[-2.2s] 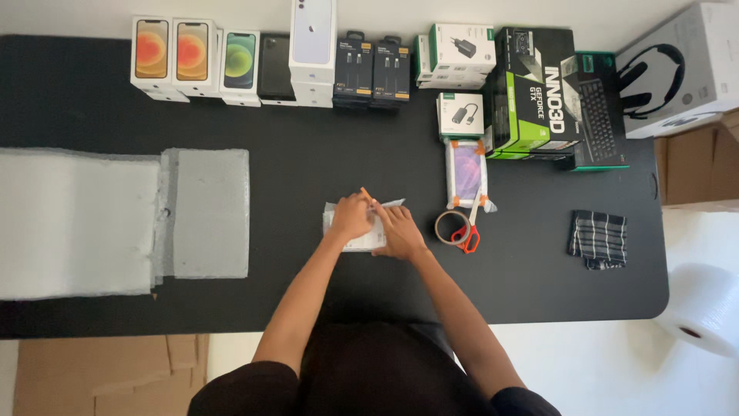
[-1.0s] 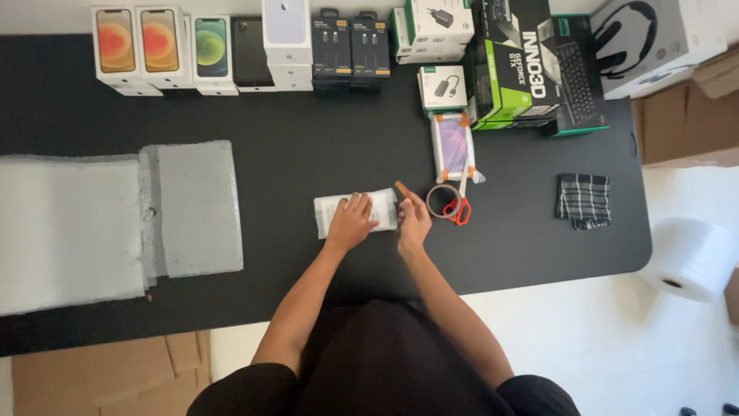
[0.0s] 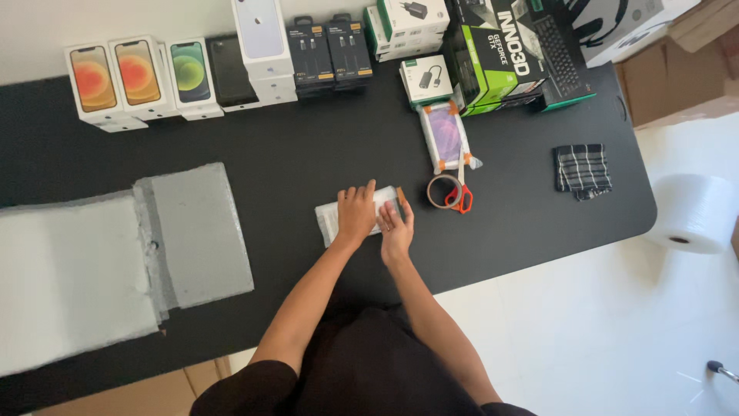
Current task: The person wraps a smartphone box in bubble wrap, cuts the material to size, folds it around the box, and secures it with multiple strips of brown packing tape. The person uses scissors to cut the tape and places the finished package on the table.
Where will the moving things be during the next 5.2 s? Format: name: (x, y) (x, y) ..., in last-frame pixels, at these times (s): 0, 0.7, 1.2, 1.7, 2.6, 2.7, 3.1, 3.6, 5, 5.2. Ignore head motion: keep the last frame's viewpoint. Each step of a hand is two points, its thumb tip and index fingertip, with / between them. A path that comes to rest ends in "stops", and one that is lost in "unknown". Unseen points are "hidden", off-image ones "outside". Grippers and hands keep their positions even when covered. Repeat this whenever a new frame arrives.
brown packing tape roll: (443, 192) (443, 192) (443, 192) (443, 192) (443, 192) (443, 192) (443, 192) (441, 190) (309, 194) (307, 215)
left hand: (372, 201)/(373, 180) (379, 211)/(377, 201) (380, 213)/(382, 195) (380, 206)/(384, 197) (379, 209)/(384, 194) (378, 210)/(383, 194) (370, 210)/(376, 196) (417, 228)/(423, 226) (288, 181)/(291, 159) (290, 188)/(301, 175)
right hand: (392, 210)/(404, 200) (403, 214)/(403, 204) (393, 218)/(393, 207) (392, 218)/(390, 206) (388, 233)/(382, 207) (390, 233)/(387, 201) (401, 228)/(405, 194) (436, 208)/(438, 202) (324, 179)/(312, 181) (328, 213)/(309, 188)

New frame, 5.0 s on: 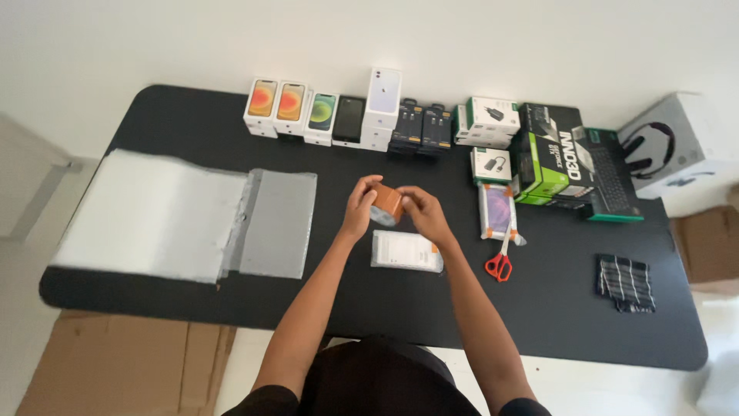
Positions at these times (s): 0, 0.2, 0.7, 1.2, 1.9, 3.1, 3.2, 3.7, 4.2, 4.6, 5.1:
brown packing tape roll: (386, 205) (381, 217) (377, 221) (387, 221) (405, 218) (418, 225) (417, 225) (421, 221) (428, 225) (467, 238) (498, 249)
left hand: (374, 191)/(382, 177) (375, 194)/(386, 189) (374, 199)/(388, 190) (382, 197)/(398, 187) (401, 192)/(417, 185) (420, 207)/(418, 205) (416, 207)/(418, 204) (423, 208)/(425, 200) (435, 203)/(436, 201) (474, 231)/(475, 217) (504, 248)/(506, 231)
right hand: (402, 195)/(393, 194) (398, 218)/(391, 194) (391, 216)/(388, 211) (399, 213)/(405, 217) (416, 206)/(419, 207) (408, 231)/(416, 201) (406, 231)/(412, 204) (409, 225)/(412, 204) (418, 225)/(420, 209) (462, 238)/(478, 213) (496, 266)/(501, 263)

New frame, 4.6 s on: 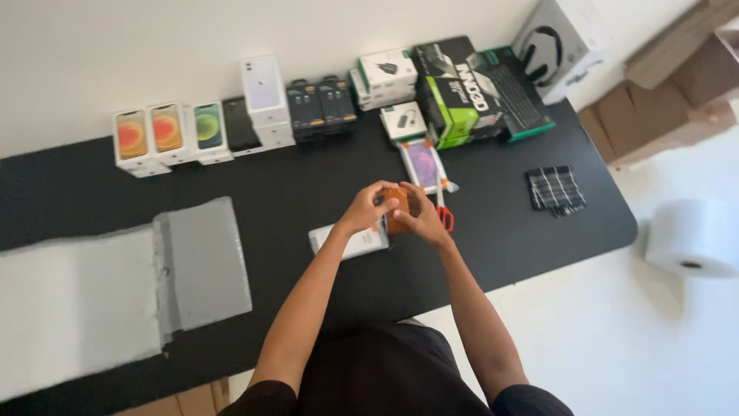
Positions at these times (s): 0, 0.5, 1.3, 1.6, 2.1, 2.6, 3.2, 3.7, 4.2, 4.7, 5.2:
brown packing tape roll: (397, 210) (430, 209) (374, 203) (348, 213) (345, 219) (347, 218) (353, 216) (380, 216) (418, 217) (414, 216) (410, 216)
red-handled scissors: (443, 210) (439, 209) (412, 189) (401, 195) (387, 200) (386, 198) (393, 197) (423, 200) (438, 216) stops
brown tape strip: hidden hidden hidden hidden hidden hidden (350, 193) (376, 171) (425, 184) (431, 187) (381, 193)
left hand: (401, 202)/(398, 187) (435, 206)/(432, 189) (385, 204)/(372, 178) (359, 215)/(345, 188) (357, 221)/(347, 192) (359, 221)/(350, 193) (367, 220)/(357, 190) (399, 222)/(381, 172) (432, 221)/(428, 183) (438, 224)/(436, 183) (381, 209)/(385, 189)
right hand: (391, 214)/(399, 182) (440, 220)/(443, 215) (422, 201)/(419, 188) (414, 211)/(404, 193) (398, 217)/(389, 201) (393, 216)/(387, 199) (401, 213)/(394, 200) (433, 218)/(432, 203) (438, 228)/(446, 224) (433, 226)/(441, 225) (388, 188)/(386, 186)

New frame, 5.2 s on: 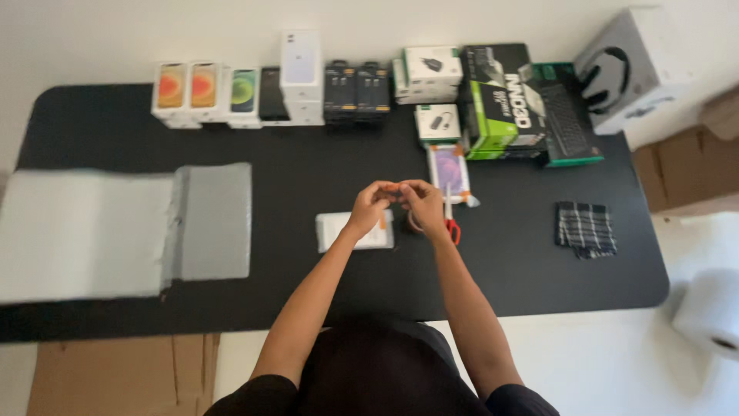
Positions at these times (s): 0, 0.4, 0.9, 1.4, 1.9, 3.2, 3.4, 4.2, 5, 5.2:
brown packing tape roll: (417, 221) (417, 221) (417, 221) (417, 221) (417, 221) (417, 221) (417, 221) (419, 218) (367, 203) (362, 201)
brown tape strip: (383, 222) (383, 222) (382, 218) (381, 214) (379, 218) (380, 219) (380, 220) (346, 193) stops
brown tape strip: (393, 187) (360, 183) (333, 216) (333, 220) (326, 223) (318, 222) (320, 221) hidden (334, 239) (334, 239)
left hand: (389, 203)/(397, 184) (343, 204)/(334, 180) (327, 224)/(335, 214) (324, 230)/(325, 223) (317, 232)/(321, 224) (308, 249)/(323, 231) (311, 248)/(324, 229) (349, 237)/(326, 217) (358, 205)/(356, 191) (359, 201)/(354, 188)
right hand: (400, 184)/(399, 181) (373, 180)/(372, 181) (341, 218)/(344, 209) (338, 212)/(339, 210) (331, 214)/(332, 213) (329, 229)/(325, 221) (329, 232)/(328, 214) (392, 234)/(395, 214) (373, 230)/(363, 224) (383, 205)/(397, 191)

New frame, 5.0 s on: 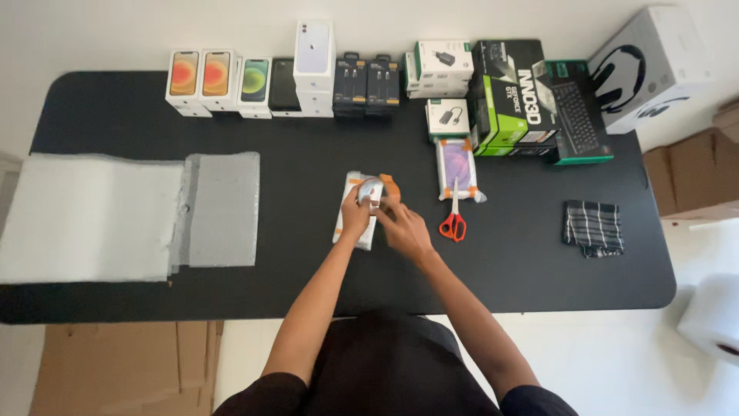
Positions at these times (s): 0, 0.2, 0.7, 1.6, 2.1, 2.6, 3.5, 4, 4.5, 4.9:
brown packing tape roll: (378, 193) (373, 191) (394, 194) (424, 204) (438, 205) (413, 205) (422, 213) (425, 217) (407, 227) (413, 221)
red-handled scissors: (454, 217) (454, 217) (454, 217) (453, 212) (453, 208) (464, 205) (461, 208) (462, 213) (466, 215) (446, 224)
brown tape strip: hidden hidden hidden hidden hidden hidden hidden (436, 182) (414, 185) (430, 197)
left hand: (367, 196)/(366, 182) (369, 191)/(364, 178) (398, 180)/(401, 166) (425, 209)/(427, 189) (438, 207)/(441, 186) (416, 206)/(418, 184) (426, 215)/(434, 195) (431, 219)/(439, 184) (413, 231)/(416, 188) (421, 232)/(430, 194)
right hand: (383, 220)/(373, 213) (394, 194)/(408, 181) (396, 199)/(396, 200) (452, 218)/(455, 216) (450, 223)/(457, 220) (476, 221)/(466, 200) (475, 222)/(464, 208) (477, 225)/(469, 213) (467, 228)/(473, 216) (452, 236)/(454, 231)

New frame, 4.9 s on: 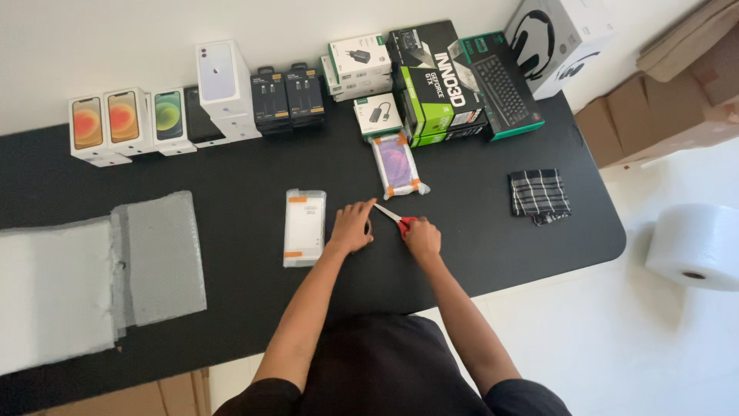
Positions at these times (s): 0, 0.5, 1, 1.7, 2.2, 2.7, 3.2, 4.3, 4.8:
bubble-wrapped white phone box: (305, 228) (305, 228) (305, 228) (306, 229) (300, 229) (303, 229) (304, 228) (300, 211) (314, 194)
brown tape strip: (297, 200) (297, 200) (297, 200) (303, 200) (297, 201) (300, 200) (302, 201) (318, 194) (347, 178)
brown tape strip: (293, 254) (293, 254) (293, 254) (294, 255) (295, 255) (297, 255) (294, 255) hidden (282, 193)
brown tape strip: (373, 201) (370, 204) (330, 214) (306, 223) (300, 225) (303, 228) (295, 228) (296, 209) (313, 189)
left hand: (372, 238)/(373, 198) (367, 220)/(372, 203) (330, 229)/(333, 209) (301, 253)/(297, 243) (291, 247)/(289, 231) (288, 245)/(291, 229) (286, 244)/(288, 225) (276, 221)/(271, 206) (280, 207)/(277, 208)
right hand: (408, 232)/(410, 226) (382, 215)/(379, 203) (335, 214)/(336, 210) (315, 222)/(314, 222) (315, 226)/(314, 228) (315, 226)/(318, 227) (316, 234)/(315, 221) (301, 225)/(312, 206) (312, 201)/(317, 199)

